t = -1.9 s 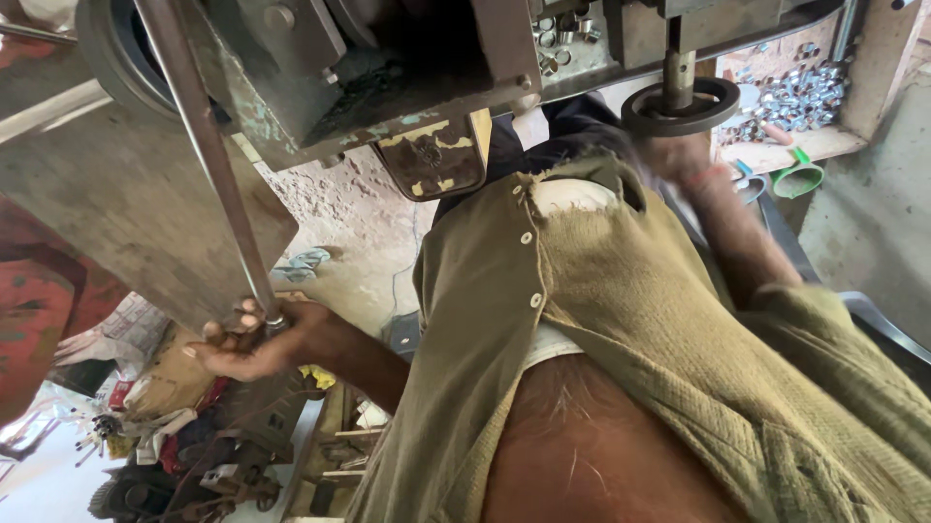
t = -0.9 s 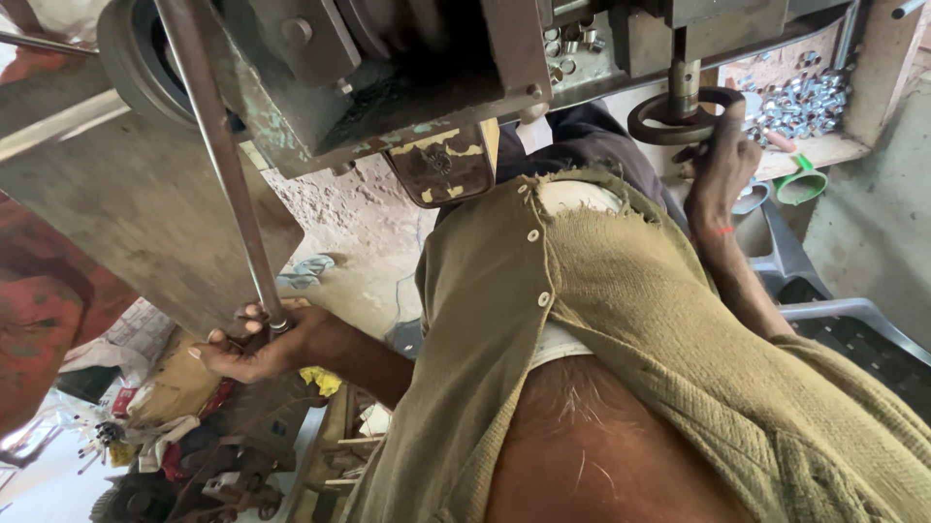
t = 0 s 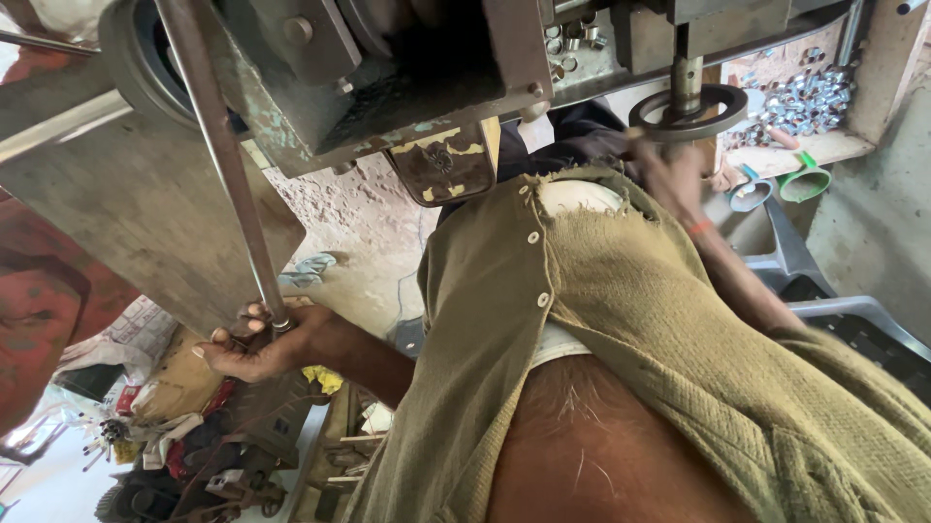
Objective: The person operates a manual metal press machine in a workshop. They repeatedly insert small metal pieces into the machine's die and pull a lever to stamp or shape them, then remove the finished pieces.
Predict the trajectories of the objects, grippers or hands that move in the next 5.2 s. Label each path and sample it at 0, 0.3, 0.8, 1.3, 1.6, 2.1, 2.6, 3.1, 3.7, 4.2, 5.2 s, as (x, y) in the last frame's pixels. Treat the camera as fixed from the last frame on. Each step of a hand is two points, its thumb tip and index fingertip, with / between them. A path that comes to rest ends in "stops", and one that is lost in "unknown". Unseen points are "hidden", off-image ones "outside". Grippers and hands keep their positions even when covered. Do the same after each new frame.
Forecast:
left hand: (199, 357)/(215, 334) (205, 342)/(204, 343) (219, 359)/(222, 331) (192, 356)/(208, 331) (193, 353)/(207, 331) (192, 356)/(212, 334) (187, 355)/(207, 334) (203, 359)/(217, 331) (190, 358)/(211, 337) stops
right hand: (645, 134)/(647, 140) (717, 120)/(699, 114) (660, 111)/(667, 115) (642, 121)/(643, 113) (752, 105)/(700, 97) (779, 95)/(719, 94) (628, 119)/(632, 124) (652, 123)/(656, 130) (698, 114)/(691, 113) (762, 102)/(708, 94) (628, 125)/(632, 129)

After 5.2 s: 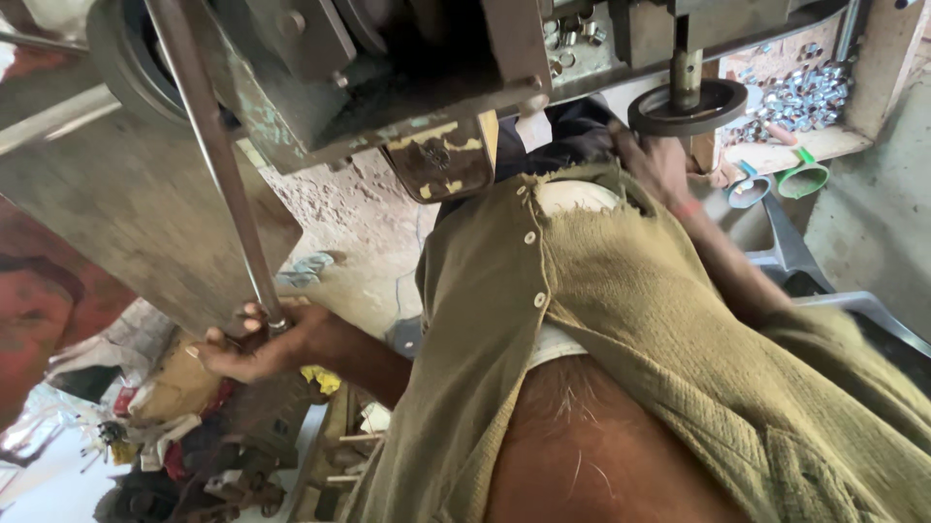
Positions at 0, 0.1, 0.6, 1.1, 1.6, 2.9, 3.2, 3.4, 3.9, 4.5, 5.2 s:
right hand: (627, 121)/(631, 125) (653, 108)/(651, 116) (668, 116)/(666, 100) (710, 113)/(701, 104) (754, 88)/(707, 84) (662, 109)/(684, 102) (648, 143)/(651, 153) (666, 110)/(666, 104) (699, 106)/(700, 100) (775, 88)/(712, 86) (621, 125)/(624, 124)

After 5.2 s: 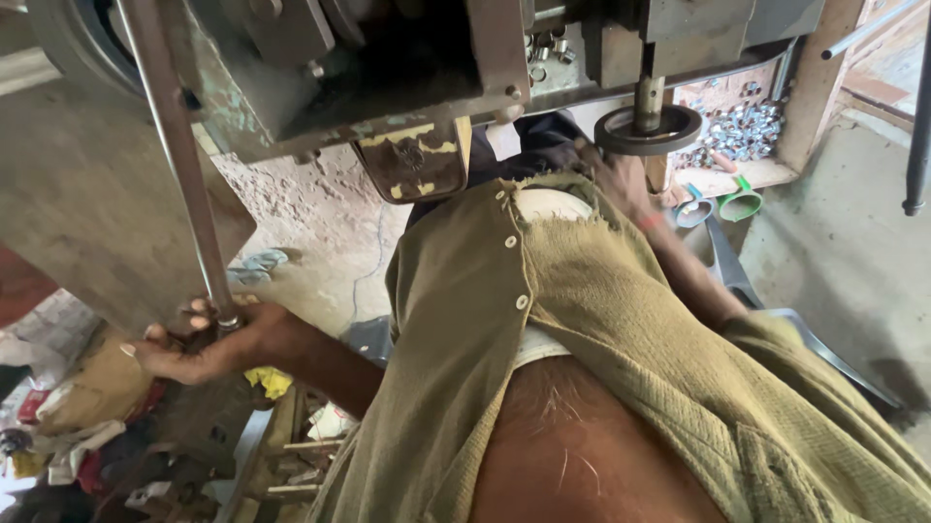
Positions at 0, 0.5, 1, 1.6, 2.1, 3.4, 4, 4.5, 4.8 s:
right hand: (590, 143)/(593, 142) (595, 153)/(597, 145) (654, 165)/(654, 159) (722, 115)/(673, 108) (738, 116)/(676, 132) (649, 171)/(645, 162) (719, 124)/(670, 119) (737, 121)/(672, 129) (583, 147)/(593, 154)

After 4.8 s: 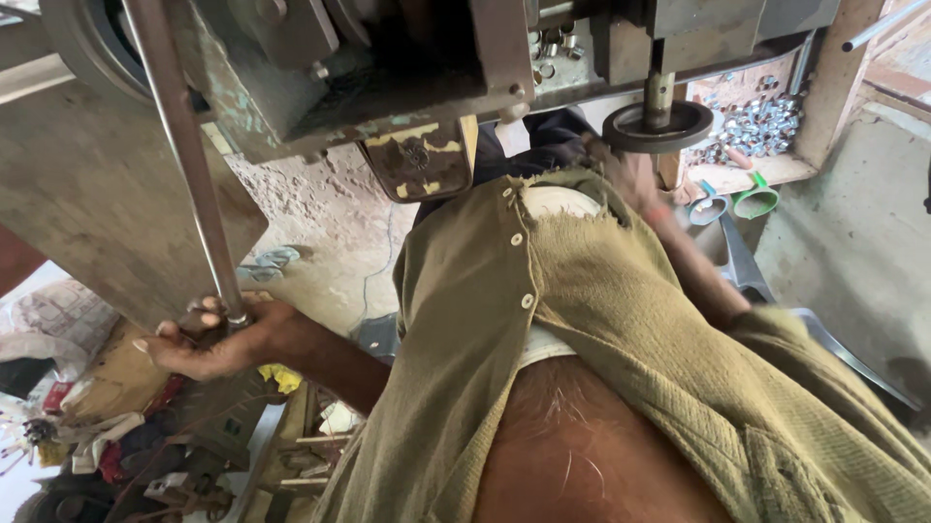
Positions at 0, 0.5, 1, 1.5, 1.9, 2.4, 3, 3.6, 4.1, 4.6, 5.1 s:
left hand: (149, 348)/(166, 323) (157, 353)/(185, 328) (146, 353)/(167, 329) (145, 355)/(167, 330) (154, 357)/(155, 329) (138, 352)/(162, 330) (159, 352)/(175, 325) (144, 350)/(164, 324) (140, 353)/(166, 326) (143, 349)/(166, 326) (155, 351)/(176, 327)
right hand: (591, 141)/(602, 148) (605, 137)/(616, 141) (677, 154)/(665, 142) (728, 113)/(679, 106) (749, 109)/(691, 103) (609, 129)/(614, 130) (643, 130)/(640, 127) (613, 152)/(623, 135) (745, 107)/(683, 110) (595, 142)/(598, 148) (621, 153)/(632, 155)

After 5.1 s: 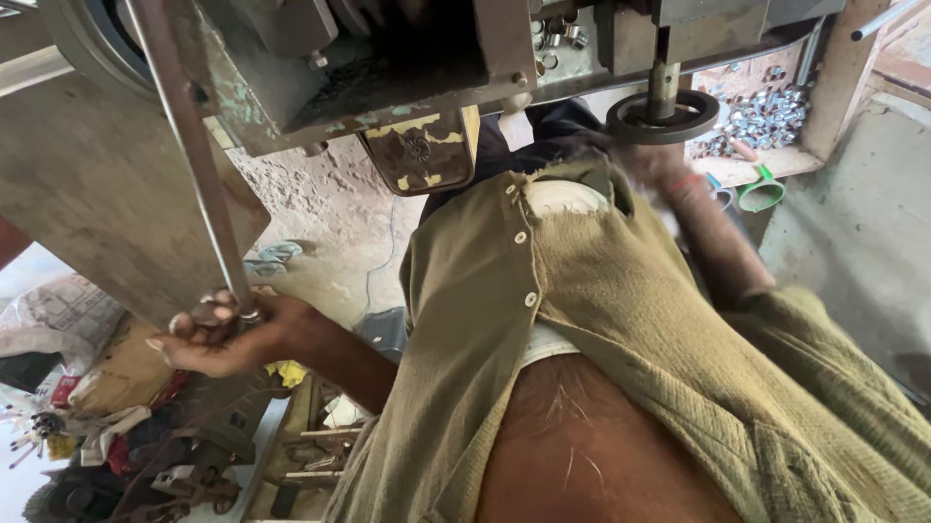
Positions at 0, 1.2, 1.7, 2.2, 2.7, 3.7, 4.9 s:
right hand: (628, 149)/(639, 151) (755, 104)/(690, 102) (759, 97)/(690, 120) (690, 118)/(681, 118) (657, 128)/(647, 121) (756, 104)/(691, 99) (642, 128)/(641, 127)

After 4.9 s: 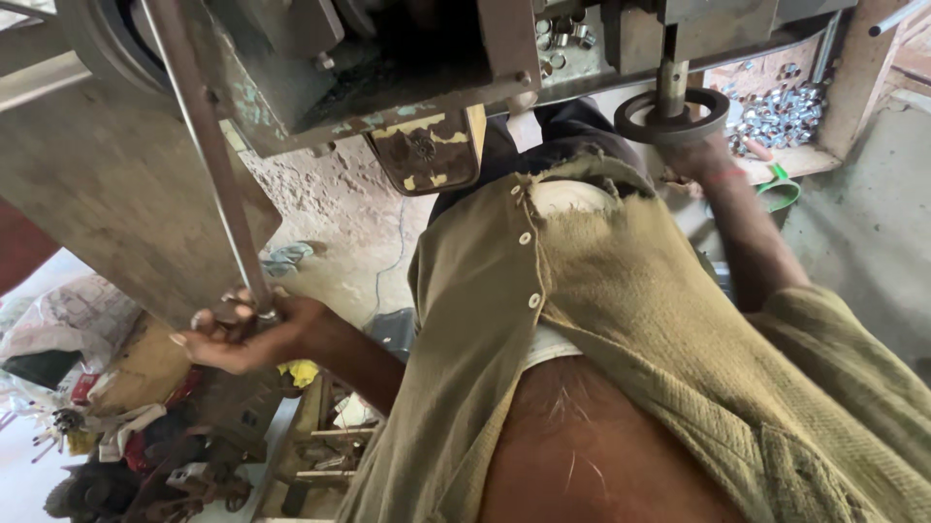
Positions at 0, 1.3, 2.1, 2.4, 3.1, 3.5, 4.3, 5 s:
left hand: (183, 345)/(205, 319) (166, 347)/(185, 324) (164, 346)/(178, 318) (177, 342)/(205, 316) (161, 347)/(180, 323) (163, 343)/(184, 322) (160, 345)/(185, 324) (161, 346)/(174, 318)
right hand: (649, 123)/(649, 122) (758, 100)/(694, 105) (669, 162)/(653, 165) (670, 124)/(663, 112) (652, 134)/(640, 151) (767, 100)/(699, 106) (678, 116)/(672, 118) (623, 141)/(631, 136)

